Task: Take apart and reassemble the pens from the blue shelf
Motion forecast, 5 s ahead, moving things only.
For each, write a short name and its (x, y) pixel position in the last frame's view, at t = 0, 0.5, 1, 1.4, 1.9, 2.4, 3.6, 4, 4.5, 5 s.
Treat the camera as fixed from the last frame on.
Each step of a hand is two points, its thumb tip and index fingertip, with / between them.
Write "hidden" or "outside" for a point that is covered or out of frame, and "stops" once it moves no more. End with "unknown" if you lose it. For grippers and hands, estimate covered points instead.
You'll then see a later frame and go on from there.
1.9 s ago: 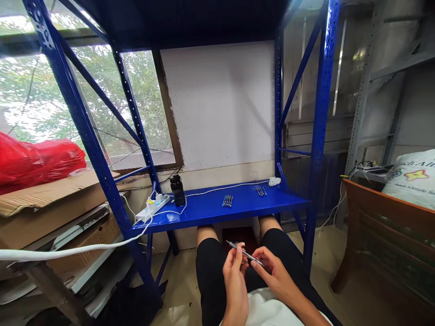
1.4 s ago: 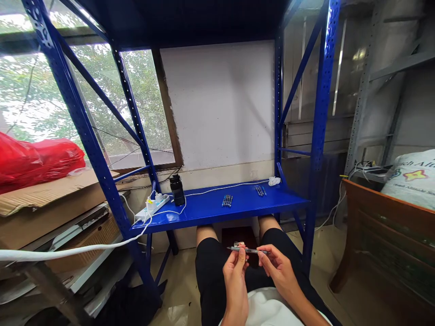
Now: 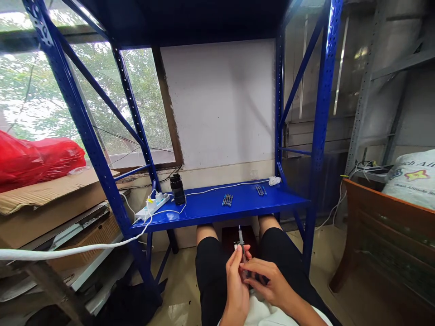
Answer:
grey gel pen: (243, 246) (243, 246) (243, 246) (246, 208) (236, 197) stops
grey gel pen: (260, 190) (260, 190) (260, 190) (260, 190) (260, 190) (260, 190) (255, 190) (239, 223) (238, 240) (235, 228)
left hand: (240, 247)/(246, 248) (241, 249)/(248, 249) (240, 249)/(247, 248) (236, 247)/(240, 243) (232, 251)/(235, 249) (231, 250)/(234, 248) (230, 252)/(235, 252) (229, 251)/(233, 251) (229, 252)/(233, 252) (238, 228)/(236, 226)
right hand: (245, 283)/(238, 268) (246, 279)/(240, 271) (245, 280)/(241, 271) (242, 219)/(241, 213) (240, 201)/(240, 195) (250, 198)/(253, 195) (254, 196)/(257, 192) (241, 224)/(242, 228) (237, 243)/(238, 243) (235, 233)/(233, 237)

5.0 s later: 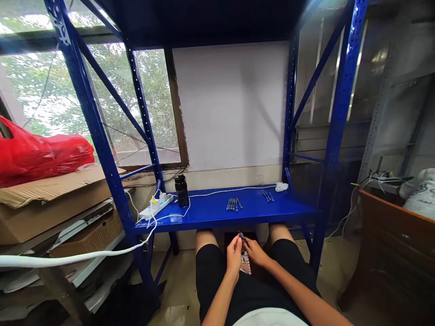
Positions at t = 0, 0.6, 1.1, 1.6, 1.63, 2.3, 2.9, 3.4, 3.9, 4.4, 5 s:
left hand: (244, 237)/(242, 235) (241, 242)/(243, 239) (241, 241)/(240, 235) (242, 240)/(243, 239) (242, 240)/(243, 239) (245, 243)/(243, 243) (244, 242)/(243, 240) (244, 241)/(243, 241) (244, 241)/(243, 242) (244, 241)/(243, 241) (246, 240)/(243, 237)
right hand: (240, 241)/(237, 245) (247, 249)/(248, 258) (247, 248)/(247, 253) (250, 247)/(247, 250) (250, 247)/(247, 249) (248, 248)/(247, 249) (249, 249)/(247, 252) (248, 249)/(248, 252) (248, 249)/(248, 250) (248, 249)/(248, 251) (248, 246)/(245, 249)

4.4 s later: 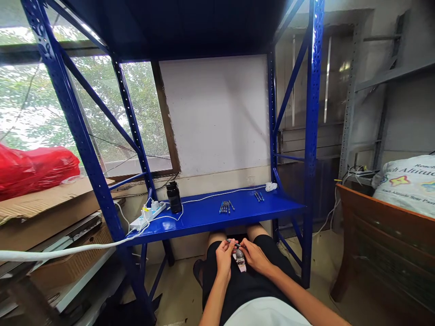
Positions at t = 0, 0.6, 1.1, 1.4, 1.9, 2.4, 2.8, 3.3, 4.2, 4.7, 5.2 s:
grey gel pen: (236, 243) (236, 240) (243, 234) (242, 238) (242, 240) (244, 244) (253, 251) (249, 248) (244, 249) stops
left hand: (235, 241)/(235, 241) (236, 238)/(234, 237) (242, 226)/(242, 229) (240, 234)/(242, 234) (241, 240)/(242, 236) (247, 246)/(245, 242) (235, 243)/(232, 241) (249, 247)/(248, 244) (248, 248)/(248, 245) (243, 248)/(246, 244) (243, 247)/(246, 245)
right hand: (240, 248)/(240, 251) (239, 244)/(237, 248) (250, 245)/(243, 252) (253, 256)/(248, 258) (253, 257)/(250, 259) (254, 258)/(252, 254) (257, 253)/(258, 255) (258, 251)/(258, 255) (256, 250)/(255, 262) (254, 253)/(253, 263) (253, 254)/(250, 263)

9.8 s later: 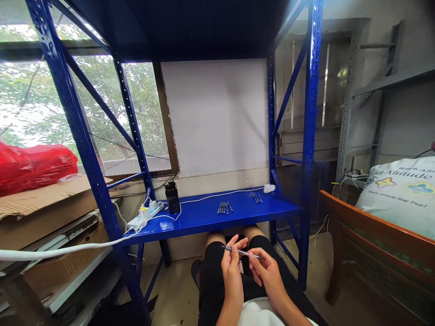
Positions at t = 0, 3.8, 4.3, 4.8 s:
grey gel pen: (241, 253) (235, 206) stops
grey gel pen: (255, 198) (252, 201) (254, 199) (235, 189)
right hand: (250, 254)/(247, 257) (251, 205)/(253, 202) (250, 200)/(253, 197) (236, 192)/(237, 197)

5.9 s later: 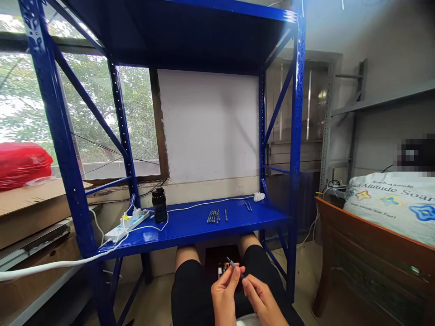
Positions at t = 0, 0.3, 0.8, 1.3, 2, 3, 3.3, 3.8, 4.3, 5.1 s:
left hand: (238, 268)/(240, 265) (235, 268)/(236, 264) (228, 268)/(230, 260) (228, 268)/(228, 261) (228, 267)/(230, 259) (228, 265)/(228, 261) (229, 264)/(230, 267) (229, 265)/(230, 267) (229, 266)/(230, 257) (219, 262)/(219, 259)
right hand: (243, 281)/(245, 298) (242, 281)/(237, 284) (245, 280)/(239, 289) (244, 282)/(239, 290) (247, 276)/(243, 297) (240, 281)/(241, 288) (242, 279)/(238, 287) (243, 279)/(241, 292) (245, 277)/(238, 289) (244, 280)/(235, 270)

